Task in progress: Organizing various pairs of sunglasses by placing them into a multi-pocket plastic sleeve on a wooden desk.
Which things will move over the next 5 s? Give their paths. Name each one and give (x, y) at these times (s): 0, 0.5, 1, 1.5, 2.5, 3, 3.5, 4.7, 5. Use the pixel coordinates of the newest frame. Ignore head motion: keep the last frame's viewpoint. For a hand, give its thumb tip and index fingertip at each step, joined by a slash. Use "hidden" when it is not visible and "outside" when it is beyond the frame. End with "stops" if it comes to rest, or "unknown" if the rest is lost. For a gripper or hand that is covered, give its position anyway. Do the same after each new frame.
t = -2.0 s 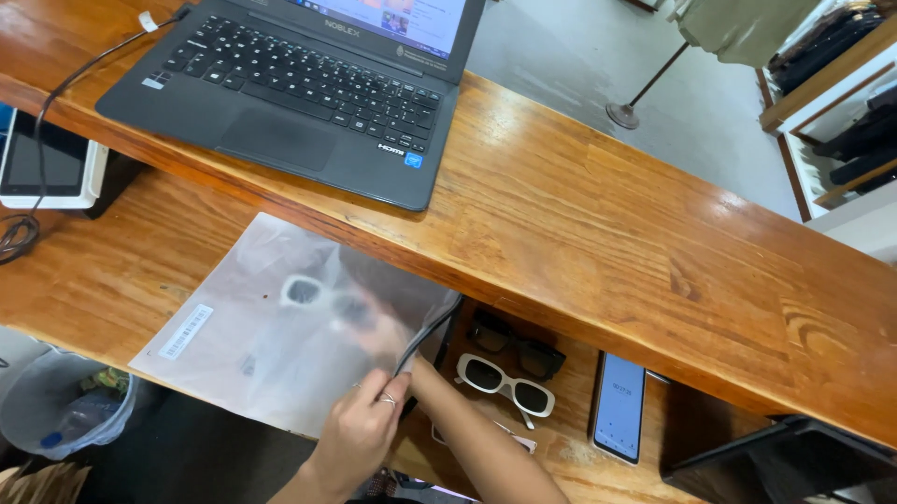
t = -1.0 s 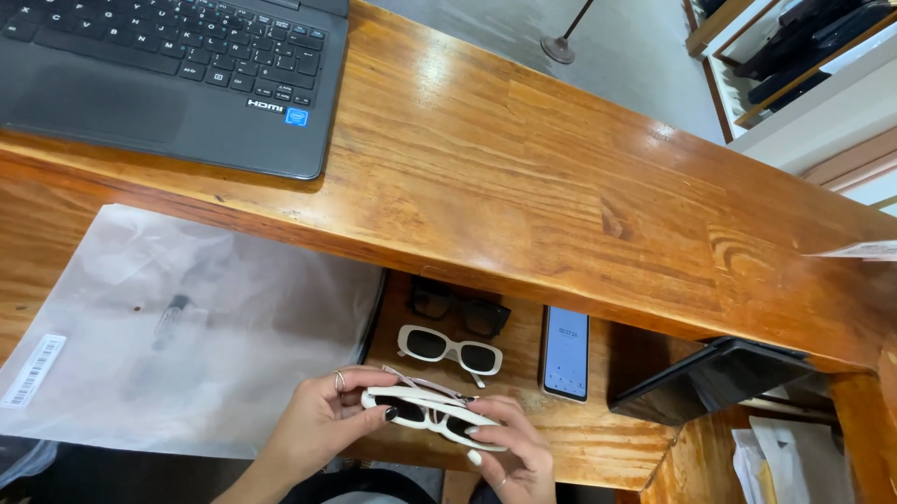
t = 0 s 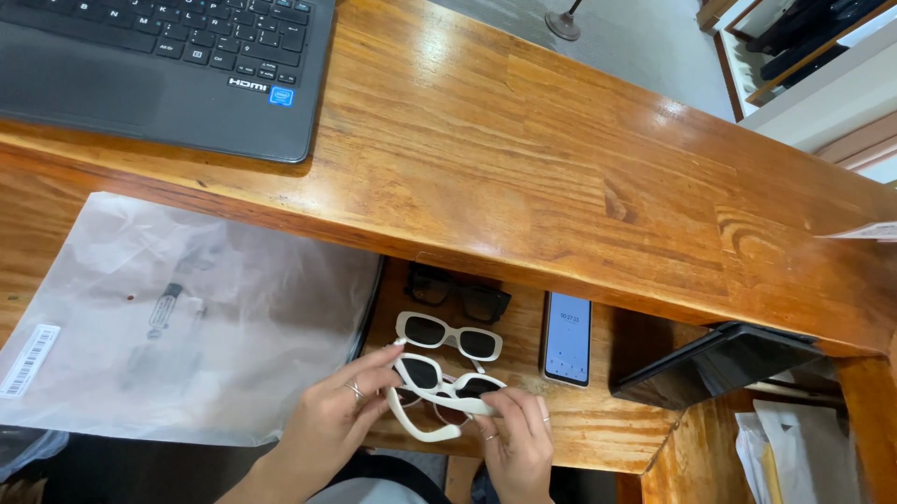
white rectangular sunglasses: (448, 388) (436, 415) (434, 400) (429, 432) (434, 414) (494, 376) (477, 376) (271, 252) (237, 226)
left hand: (390, 397)/(398, 389) (379, 398)/(379, 382) (379, 420)/(383, 406) (394, 419)/(419, 388) (394, 382)/(395, 373) (362, 372)/(342, 350) (326, 366)/(335, 358) (339, 388)/(366, 349) (335, 395)/(368, 355)
right hand: (479, 412)/(485, 400) (522, 421)/(524, 402) (521, 420)/(522, 400) (498, 429)/(507, 397) (479, 416)/(466, 392) (544, 402)/(525, 388) (532, 400)/(516, 381) (324, 292)/(326, 277) (304, 307)/(317, 287)

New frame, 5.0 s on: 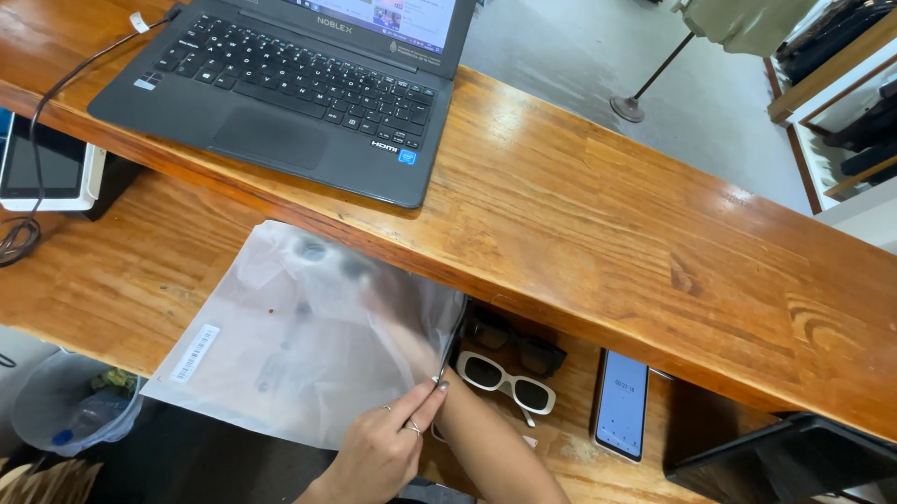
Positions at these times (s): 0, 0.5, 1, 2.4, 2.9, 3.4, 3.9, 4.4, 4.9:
white rectangular sunglasses: (332, 259) (350, 269) stops
pink cat-eye sunglasses: (484, 435) (484, 435) (497, 433) (533, 425) (487, 430) (409, 390) (311, 330) (298, 325) (298, 325)
translucent plastic zip sleeve: (304, 339) (304, 335) (306, 340) (302, 340) (303, 340) (322, 346) (323, 349) (315, 347) (311, 346)
left hand: (404, 423)/(440, 390) (394, 404)/(418, 365) (435, 418)/(439, 398) (402, 415)/(426, 393) (414, 427)/(414, 370) (422, 446)/(447, 392) (428, 445)/(452, 406) (425, 421)/(434, 396) (453, 437)/(456, 410)
right hand: (372, 340)/(384, 323) (409, 365)/(396, 351) (520, 455)/(526, 431) (537, 488)/(547, 438) (487, 475)/(518, 433) (437, 407)/(446, 381) (317, 367)/(335, 325) (420, 395)/(409, 382) (525, 429)/(557, 394)

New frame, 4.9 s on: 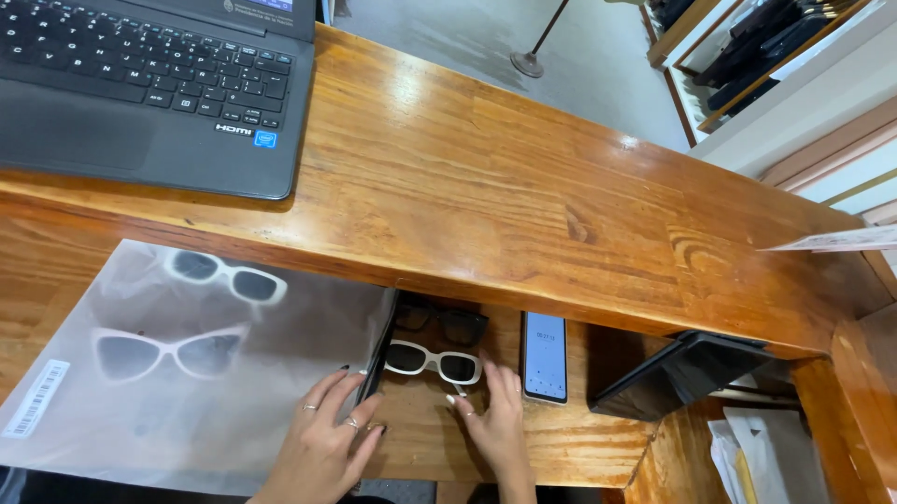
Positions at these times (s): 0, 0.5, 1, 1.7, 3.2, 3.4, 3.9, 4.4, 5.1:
white rectangular sunglasses: (432, 363) (434, 371) (452, 401) (465, 398) (135, 398) (142, 392) stops
black sunglasses: (439, 321) (439, 321) (439, 321) (439, 321) (439, 321) (439, 321) (438, 323) (430, 425) (497, 408)
left hand: (379, 427)/(377, 399) (397, 413)/(381, 371) (398, 406)/(404, 370) (387, 421)/(382, 368) (349, 437)/(363, 373) (332, 421)/(344, 367) (403, 450)/(398, 394) (405, 446)/(400, 368) (379, 428)/(369, 368)
right hand: (456, 398)/(482, 357) (455, 402)/(469, 370) (488, 435)/(489, 409) (519, 425)/(511, 398) (339, 379)/(336, 375) (356, 381)/(349, 371) (447, 348)/(466, 308) (441, 461)/(465, 404) (514, 442)/(548, 405)

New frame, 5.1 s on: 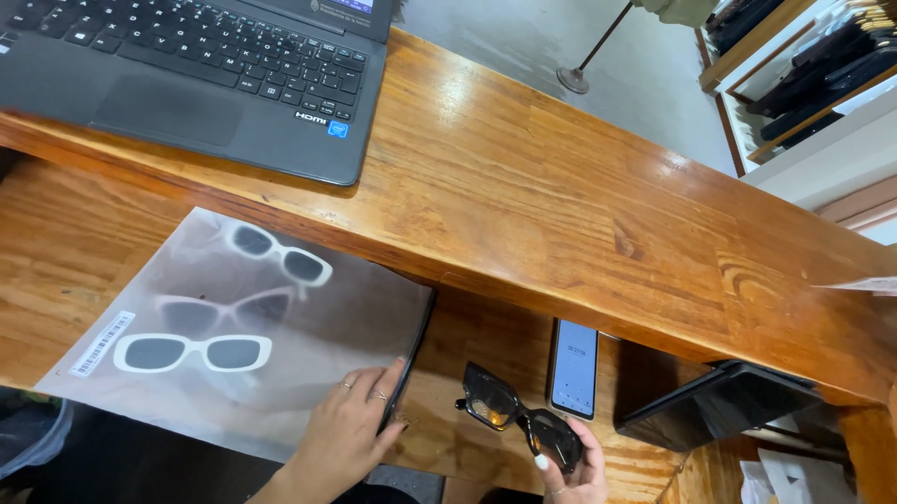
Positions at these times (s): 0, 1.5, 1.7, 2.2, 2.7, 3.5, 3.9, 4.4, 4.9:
black sunglasses: (521, 417) (316, 370) stops
left hand: (402, 421)/(399, 361) (379, 420)/(382, 382) (396, 413)/(397, 391) (424, 286)/(418, 281) (402, 266)/(399, 277) (386, 482)/(407, 461) (359, 461)/(355, 466) (336, 484)/(318, 499) (401, 403)/(381, 375)
right hand: (533, 455)/(571, 423) (425, 341)/(423, 332) (433, 301)/(436, 298) (417, 307)/(422, 302) (372, 442)/(389, 452) (386, 466)/(376, 450) (381, 451)/(371, 443) (433, 315)/(423, 305) (436, 316)/(432, 297)

